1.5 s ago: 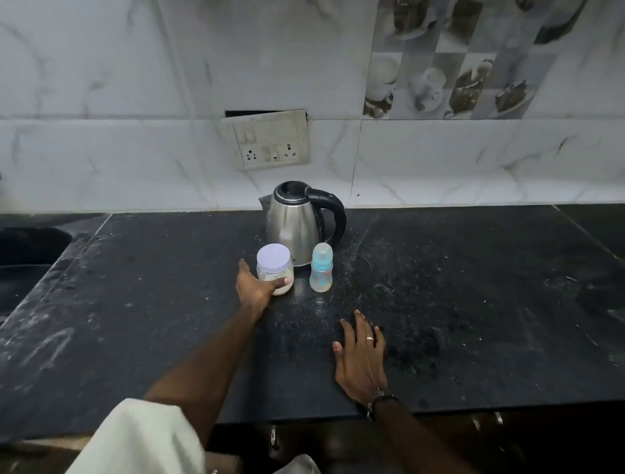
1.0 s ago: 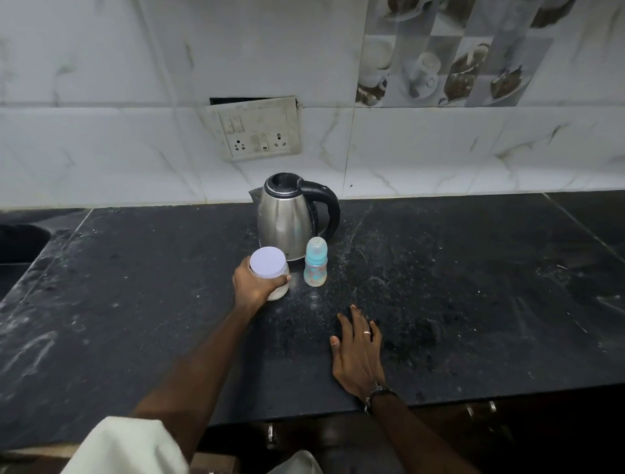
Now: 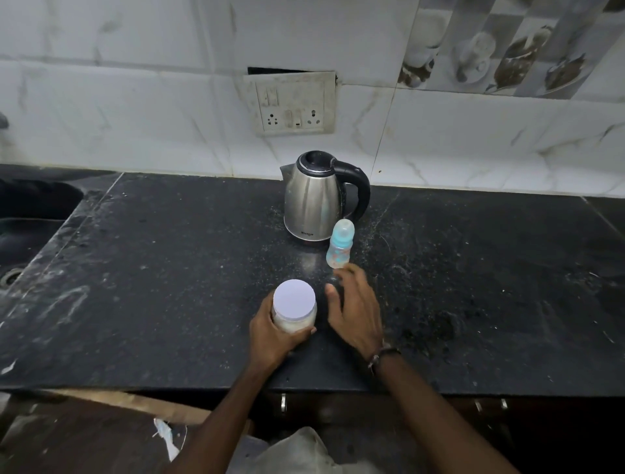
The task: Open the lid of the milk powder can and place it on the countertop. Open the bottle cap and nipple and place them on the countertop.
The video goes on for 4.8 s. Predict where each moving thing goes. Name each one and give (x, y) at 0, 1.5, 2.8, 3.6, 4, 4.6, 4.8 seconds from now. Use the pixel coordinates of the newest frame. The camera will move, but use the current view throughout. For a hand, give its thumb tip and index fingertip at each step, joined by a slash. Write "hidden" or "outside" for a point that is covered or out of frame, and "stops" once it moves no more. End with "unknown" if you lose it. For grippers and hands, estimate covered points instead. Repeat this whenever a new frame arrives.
clear milk powder jar: (295, 315) (282, 317) (281, 320) (291, 312) stops
lavender jar lid: (294, 298) (289, 298) (285, 301) (315, 292) (333, 334) (325, 350) (325, 350)
left hand: (317, 331)/(284, 293) (309, 336)/(284, 297) (305, 341)/(288, 305) (311, 338)/(288, 293) stops
right hand: (329, 287)/(335, 274) (274, 317)/(302, 296) (280, 324)/(266, 296) (303, 309)/(305, 277) (325, 354)/(342, 338) (321, 331)/(333, 310) (342, 251)/(364, 228)

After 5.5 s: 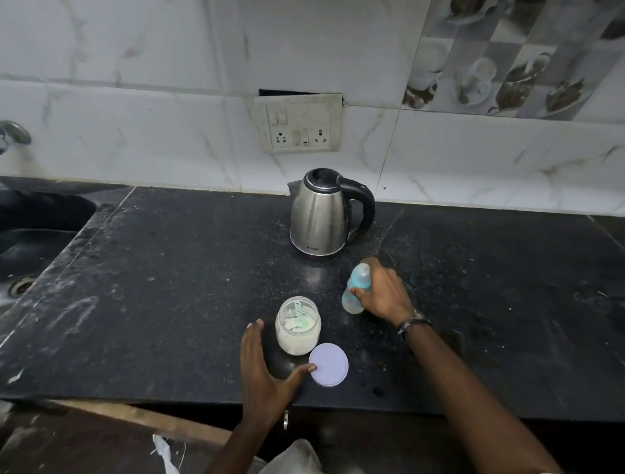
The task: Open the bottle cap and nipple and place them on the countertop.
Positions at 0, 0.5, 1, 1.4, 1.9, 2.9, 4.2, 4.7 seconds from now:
baby bottle body: (353, 299) (365, 333) (365, 329) (362, 327) (364, 329) (364, 329) (359, 325) (359, 325)
clear bottle cap: (361, 273) (374, 308) (375, 309) (371, 307) (412, 306) (413, 326) stops
blue ring with nipple: (359, 282) (371, 318) (372, 318) (371, 317) (370, 317) (371, 316) (369, 314) (367, 311)
left hand: (313, 364)/(263, 321) (373, 354)/(349, 309) (375, 333)/(370, 314) (377, 336)/(370, 322) (378, 338)/(371, 307) (376, 337)/(369, 308) (376, 333)/(366, 314) (376, 332)/(368, 316)
right hand: (353, 291)/(364, 267) (363, 327)/(373, 301) (357, 321)/(371, 306) (360, 302)/(379, 305) (402, 316)/(410, 291) (394, 306)/(415, 284) (358, 328)/(361, 288) (351, 313)/(372, 297)

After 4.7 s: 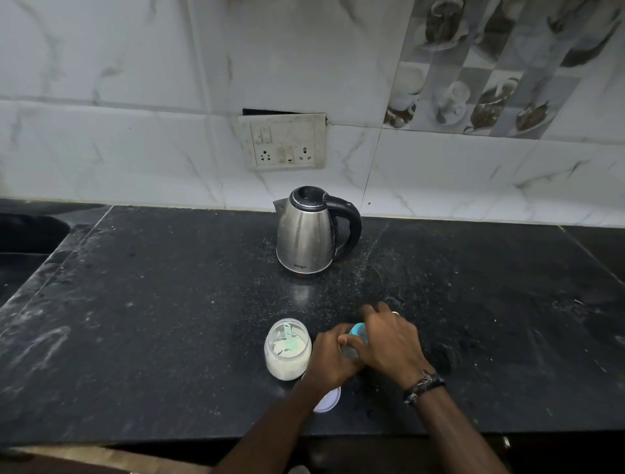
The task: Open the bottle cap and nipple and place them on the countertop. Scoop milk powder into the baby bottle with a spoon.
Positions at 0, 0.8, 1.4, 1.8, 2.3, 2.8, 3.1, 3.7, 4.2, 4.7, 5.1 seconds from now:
blue ring with nipple: (358, 332) (371, 331) (401, 377) stops
left hand: (367, 353)/(359, 335) (367, 356)/(357, 330) (368, 360)/(358, 331) (371, 362)/(358, 332) (394, 373)/(345, 302) (350, 324)/(294, 279) (312, 353)/(253, 300) (310, 368)/(278, 325) stops
right hand: (343, 334)/(362, 316) (367, 343)/(365, 320) (398, 395)/(401, 361) (402, 399)/(403, 362) (395, 384)/(412, 347) (353, 303)/(353, 306) (288, 322)/(276, 320) (281, 325)/(283, 327) (287, 334)/(284, 324) (276, 334)/(290, 324) (277, 332)/(290, 320)

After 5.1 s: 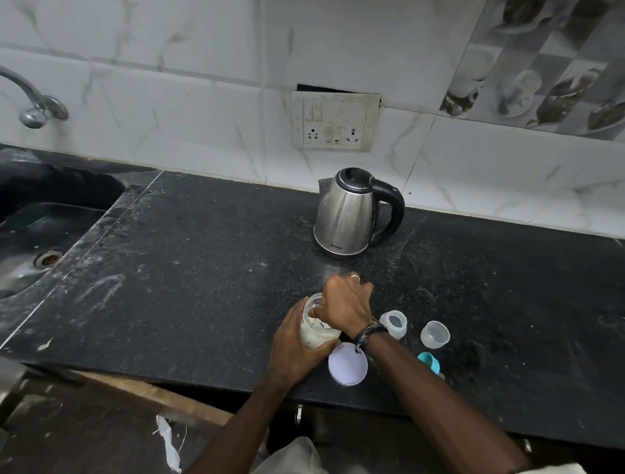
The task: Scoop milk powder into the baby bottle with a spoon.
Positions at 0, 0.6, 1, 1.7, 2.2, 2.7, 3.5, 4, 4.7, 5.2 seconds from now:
pale green measuring scoop: hidden (320, 315) (324, 310) (367, 294) (417, 310) (404, 319) hidden hidden (393, 320) (393, 320)
left hand: (339, 339)/(315, 297) (339, 339)/(317, 297) (340, 341)/(313, 297) (357, 346)/(301, 279) (419, 349)/(385, 286) (408, 344)/(384, 303) (403, 343)/(390, 316) stops
right hand: (314, 304)/(327, 295) (314, 302)/(329, 307) (325, 295)/(346, 309) (385, 279)/(391, 296) (439, 299)/(449, 320) (413, 306)/(427, 317) (404, 319)/(405, 321) (398, 321)/(403, 323) (401, 320)/(410, 322) (401, 318)/(409, 320)

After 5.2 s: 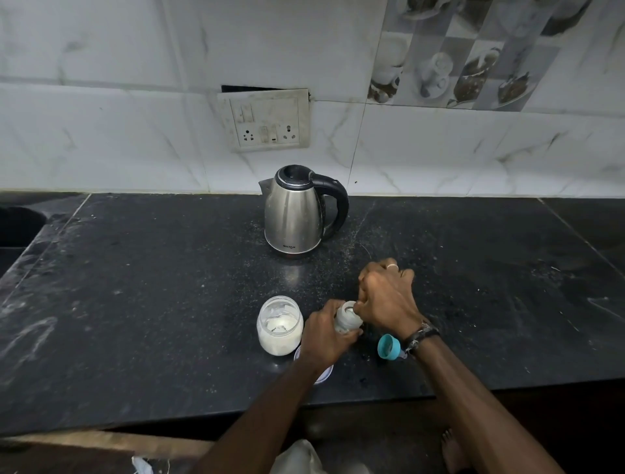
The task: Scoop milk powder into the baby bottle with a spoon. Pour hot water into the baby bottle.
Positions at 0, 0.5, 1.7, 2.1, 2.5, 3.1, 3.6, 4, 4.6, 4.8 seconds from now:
pale green measuring scoop: (350, 310) (350, 310) (353, 268) (313, 269) (279, 317) stops
steel electric kettle: (294, 210) (294, 210) (294, 210) (294, 210) (294, 210) (294, 210) (294, 210) (294, 213) (307, 231) (332, 236)
left hand: (363, 331)/(346, 306) (363, 330)/(346, 308) (371, 336)/(337, 287) (330, 307)/(294, 278) (279, 326)/(245, 302) (240, 330)/(237, 321) (244, 336)/(244, 324) (245, 333)/(239, 320) (217, 334)/(218, 323) (216, 321)/(209, 304)
right hand: (355, 307)/(363, 308) (356, 309)/(362, 310) (377, 264)/(374, 264) (336, 263)/(333, 263) (287, 304)/(294, 314) (280, 259)/(297, 277) (334, 164)/(335, 189) (324, 171)/(332, 201) (345, 195)/(350, 225) (376, 192)/(379, 217)

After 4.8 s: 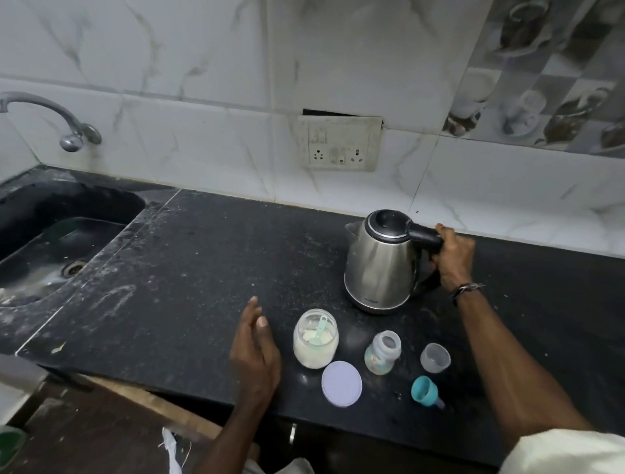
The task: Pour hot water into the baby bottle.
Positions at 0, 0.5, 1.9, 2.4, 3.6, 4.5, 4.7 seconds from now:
steel electric kettle: (382, 261) (462, 283) (454, 305) (451, 305) stops
left hand: (259, 318)/(256, 301) (419, 373)/(374, 316) (399, 361)/(388, 337) stops
right hand: (435, 224)/(435, 250) (518, 224)/(515, 242) (453, 247)/(465, 261) (448, 251)/(464, 259) (445, 254)/(458, 264) (445, 256)/(464, 265) (446, 256)/(464, 266)

